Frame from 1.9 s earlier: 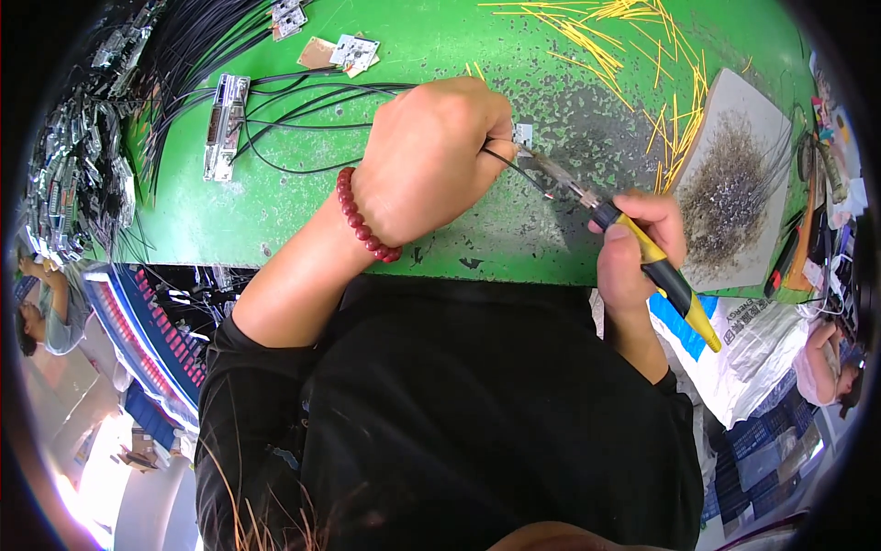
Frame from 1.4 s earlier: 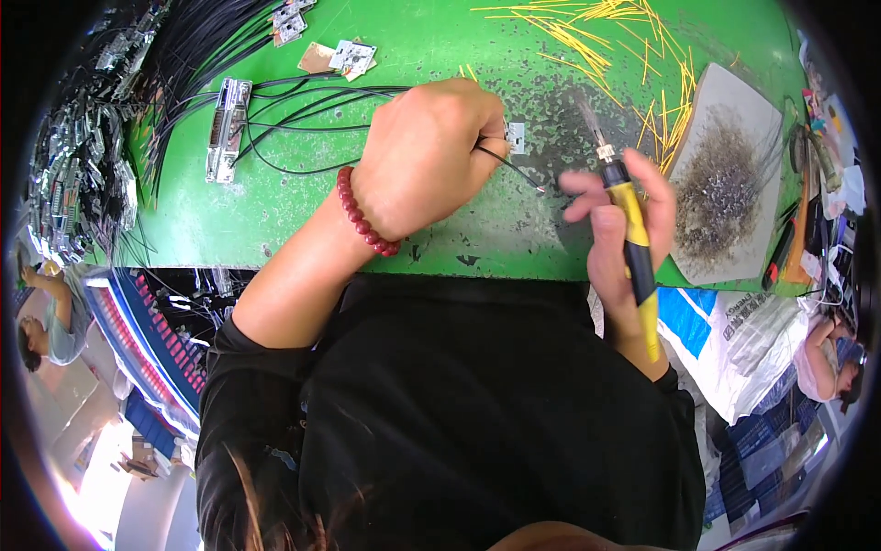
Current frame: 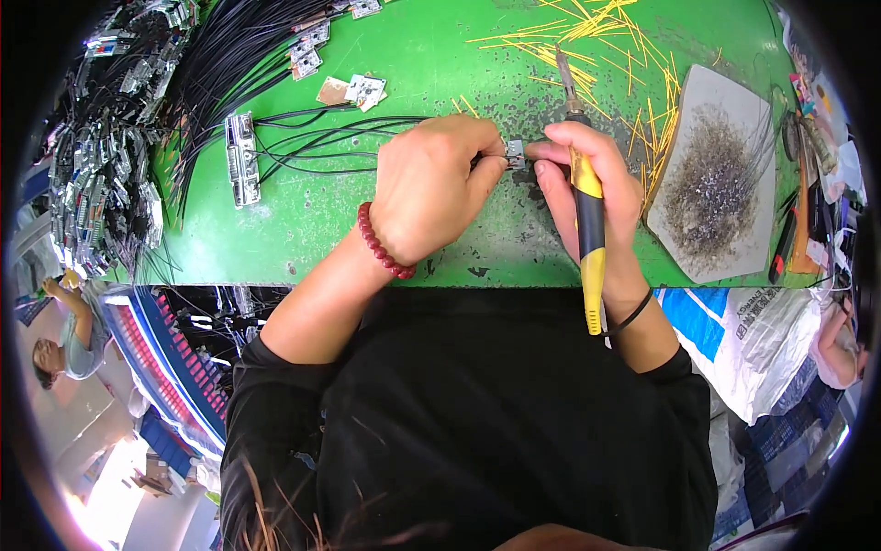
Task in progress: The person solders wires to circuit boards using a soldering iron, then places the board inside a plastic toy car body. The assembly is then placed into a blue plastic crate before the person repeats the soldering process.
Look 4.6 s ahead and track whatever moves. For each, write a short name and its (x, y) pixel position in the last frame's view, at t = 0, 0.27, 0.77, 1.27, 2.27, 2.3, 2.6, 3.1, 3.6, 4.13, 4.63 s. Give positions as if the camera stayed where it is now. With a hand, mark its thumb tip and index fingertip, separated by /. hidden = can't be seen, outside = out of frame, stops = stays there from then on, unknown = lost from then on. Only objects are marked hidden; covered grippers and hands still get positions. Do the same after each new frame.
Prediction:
yellow and black soldering iron: (586, 193) (572, 179) (584, 174) (598, 191) (565, 184) (565, 184) (649, 204) (739, 287) (766, 288) (767, 281) (649, 239)
small square circuit board with black wires: (515, 153) (513, 150) (512, 151) (512, 150) (511, 147) (511, 148) (509, 149) (489, 152) (490, 148) (494, 150) (513, 150)
left hand: (499, 160)/(488, 160) (500, 162)/(490, 161) (493, 169)/(488, 161) (499, 167)/(493, 166) (494, 164)/(487, 160) (496, 163)/(488, 160) (498, 160)/(486, 162) (473, 159)/(467, 159) (474, 155)/(467, 155) (481, 157)/(471, 157) (494, 154)/(488, 154)
right hand: (543, 163)/(551, 129) (527, 159)/(536, 121) (523, 158)/(537, 114) (538, 166)/(552, 131) (522, 163)/(527, 127) (524, 163)/(528, 128) (616, 178)/(614, 128) (739, 263)/(743, 250) (765, 254)/(765, 252) (769, 257)/(766, 257) (626, 220)/(630, 203)

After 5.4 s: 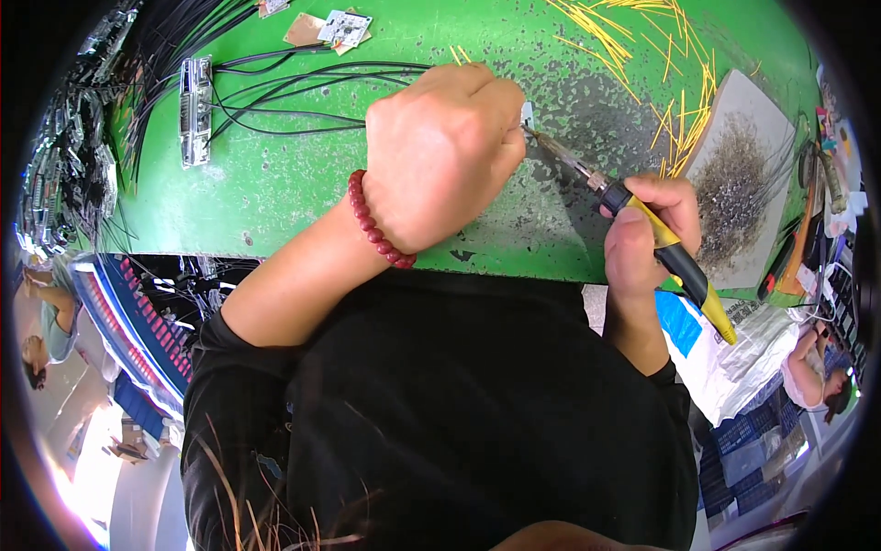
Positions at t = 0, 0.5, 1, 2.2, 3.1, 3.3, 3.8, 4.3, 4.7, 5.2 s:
yellow and black soldering iron: (650, 231) (658, 233) (658, 238) (652, 220) (665, 216) (668, 223) (695, 238) (663, 245) (666, 239) (672, 240)
small square circuit board with black wires: (526, 116) (525, 118) (524, 119) (524, 110) (524, 111) (522, 113) (514, 109) (551, 140) stops
left hand: (497, 119)/(493, 123) (498, 119)/(491, 122) (497, 119)/(493, 122) (508, 111)/(488, 114) (502, 111)/(487, 112) (501, 113)/(487, 116) (490, 115)/(475, 116) (507, 157)/(525, 119) unknown
right hand: (624, 209)/(633, 187) (634, 211)/(641, 189) (632, 218)/(642, 192) (628, 201)/(639, 176) (659, 201)/(659, 176) (657, 203)/(665, 172) (688, 228)/(684, 169) (634, 211)/(634, 182) (642, 201)/(644, 172) (650, 202)/(652, 173)

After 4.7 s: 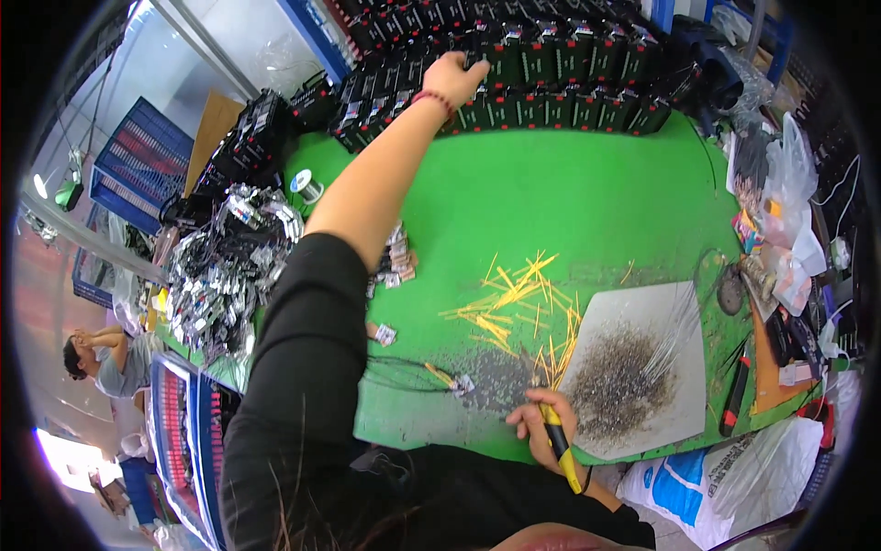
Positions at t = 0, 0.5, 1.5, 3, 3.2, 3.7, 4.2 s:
yellow and black soldering iron: (553, 427) (557, 426) (469, 419) (501, 394) (505, 393) (506, 403) (512, 399)
black plastic toy car body: (475, 62) (435, 56) (436, 431) (409, 336) stops
left hand: (484, 66)/(464, 65) (407, 92)/(401, 95) (402, 398)/(390, 384) (455, 388)/(455, 379) stops
right hand: (527, 408)/(528, 393) (534, 408)/(534, 392) (448, 405)/(440, 391) (469, 380)/(481, 361) (472, 379)/(484, 359) (477, 388)/(484, 375) (487, 381)/(494, 367)

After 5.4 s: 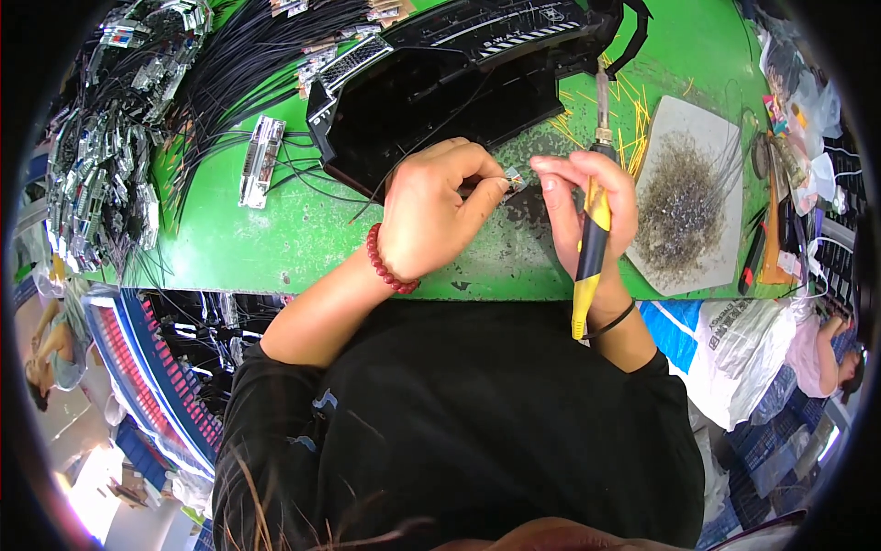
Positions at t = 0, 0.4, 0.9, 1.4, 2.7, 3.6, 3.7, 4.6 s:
yellow and black soldering iron: (597, 204) (589, 198) (549, 214) (549, 208) (734, 292) (695, 276) (680, 275) (619, 261)
right hand: (540, 176)/(563, 152) (543, 174)/(555, 144) (521, 206)/(525, 165) (519, 205)/(527, 163) (730, 266)/(732, 262) (706, 266)/(696, 254) (685, 265)/(677, 250) (590, 241)/(600, 226)

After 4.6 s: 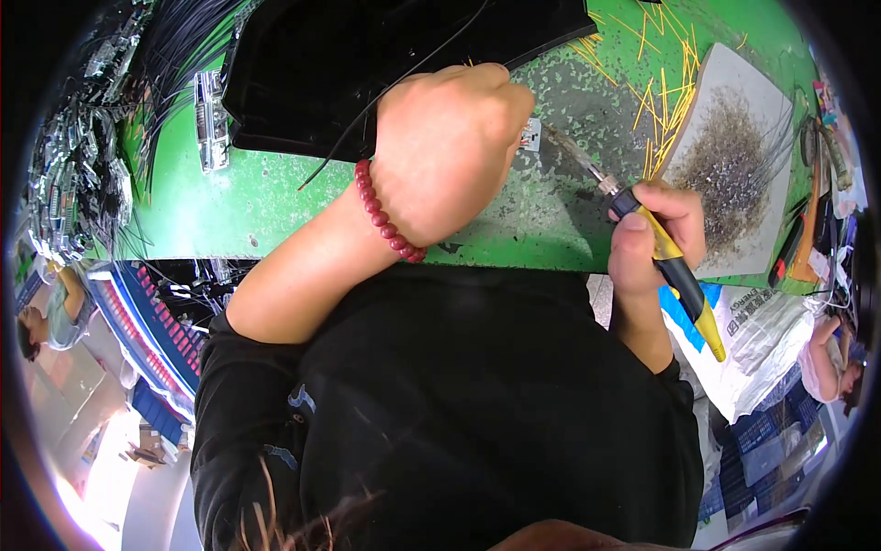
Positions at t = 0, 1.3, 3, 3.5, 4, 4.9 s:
yellow and black soldering iron: (652, 237) (648, 238) (654, 226) (608, 197) (614, 194) (594, 186)
left hand: (506, 113)/(498, 124) (507, 115)/(502, 122) (510, 124)/(506, 133) (507, 132)/(504, 132) (517, 134)/(517, 130) (501, 142)/(595, 111)
right hand: (620, 207)/(632, 188) (617, 213)/(634, 191) (609, 206)/(648, 176) (557, 150)/(580, 124) (572, 145)/(586, 127) (562, 152)/(570, 137)

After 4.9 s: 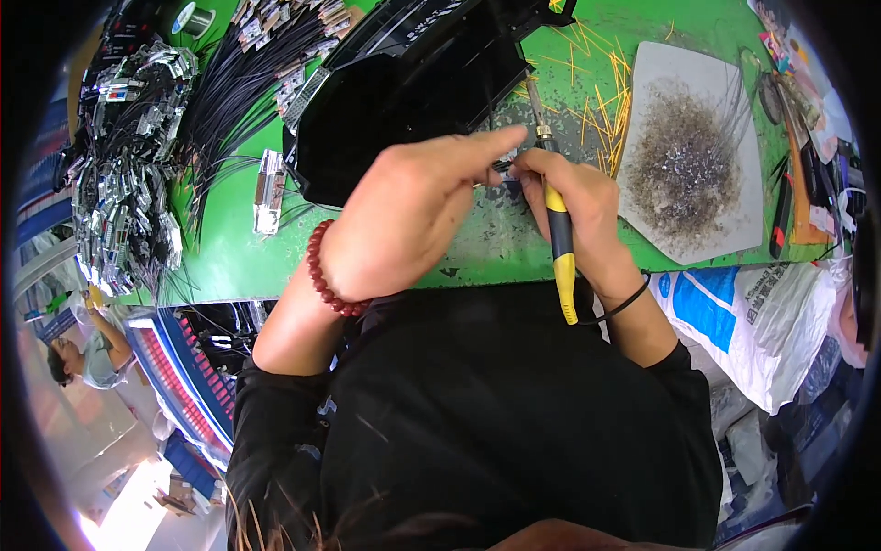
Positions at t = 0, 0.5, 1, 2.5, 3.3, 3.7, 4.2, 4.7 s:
yellow and black soldering iron: (555, 200) (599, 205) (598, 222) (597, 193) (592, 184) (581, 190) (708, 264) (762, 272)
left hand: (457, 175)/(517, 135) (487, 172)/(497, 159) (492, 180)/(484, 158) (513, 184)/(501, 193) (515, 189)/(508, 192) (501, 188)/(498, 183) (494, 177)/(493, 173) (485, 175)/(486, 172)
right hand: (525, 179)/(523, 164) (543, 187)/(559, 158) (540, 212)/(553, 191) (528, 204)/(560, 150) (528, 203)/(562, 141) (529, 189)/(544, 144) (720, 261)/(693, 207) (758, 238)/(759, 232)

